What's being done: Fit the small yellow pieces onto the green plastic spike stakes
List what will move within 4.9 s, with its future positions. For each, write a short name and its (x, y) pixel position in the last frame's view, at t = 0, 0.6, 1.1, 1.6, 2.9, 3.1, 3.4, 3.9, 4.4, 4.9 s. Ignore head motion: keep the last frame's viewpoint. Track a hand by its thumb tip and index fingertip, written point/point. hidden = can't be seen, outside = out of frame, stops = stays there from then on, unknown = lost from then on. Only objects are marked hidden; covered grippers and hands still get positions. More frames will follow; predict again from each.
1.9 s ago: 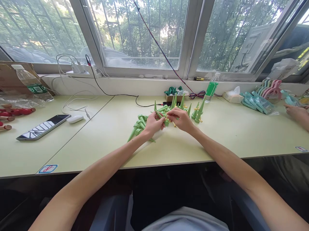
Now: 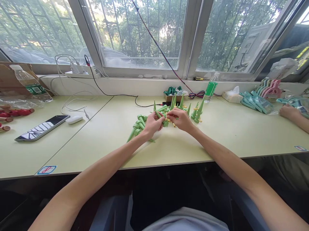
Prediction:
green plastic spike stake: (159, 116) (160, 116) (158, 116) (159, 115) (162, 116) (164, 117) (159, 115) (166, 122) (166, 115) (165, 114)
left hand: (167, 118)/(162, 117) (168, 118)/(164, 118) (165, 116)/(161, 116) (165, 116)/(162, 117) (166, 120)/(166, 118) (165, 123)/(167, 119) (163, 113)/(162, 114) (169, 117)/(164, 122) (162, 109)/(164, 123) (163, 110)/(165, 125)
right hand: (167, 116)/(167, 117) (167, 116)/(167, 118) (165, 118)/(166, 120) (165, 119)/(166, 121) (167, 117)/(171, 122) stops

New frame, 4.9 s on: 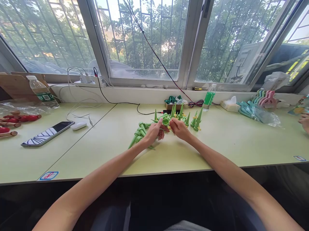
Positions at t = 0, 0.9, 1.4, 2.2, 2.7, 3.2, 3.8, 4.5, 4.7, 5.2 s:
left hand: (164, 118)/(166, 132) (168, 126)/(171, 122) (167, 119)/(168, 132) (169, 124)/(163, 129) (165, 117)/(166, 129) (163, 116)/(171, 134) (169, 121)/(168, 126) (170, 127)/(169, 123) (170, 125)/(166, 119) (167, 118)/(168, 130)

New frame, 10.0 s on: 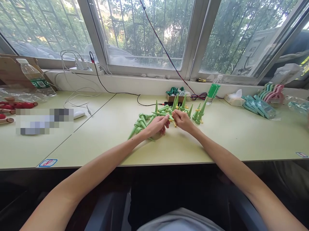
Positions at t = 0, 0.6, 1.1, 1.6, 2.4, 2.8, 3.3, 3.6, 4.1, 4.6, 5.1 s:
left hand: (171, 114)/(169, 125) (173, 119)/(167, 122) (172, 121)/(166, 120) (171, 120)/(169, 118) (174, 120)/(166, 121) (175, 121)/(166, 121) (174, 121)/(167, 121) (175, 121)/(168, 120) (175, 119)/(167, 120) (174, 119)/(168, 118) (174, 119)/(168, 117)

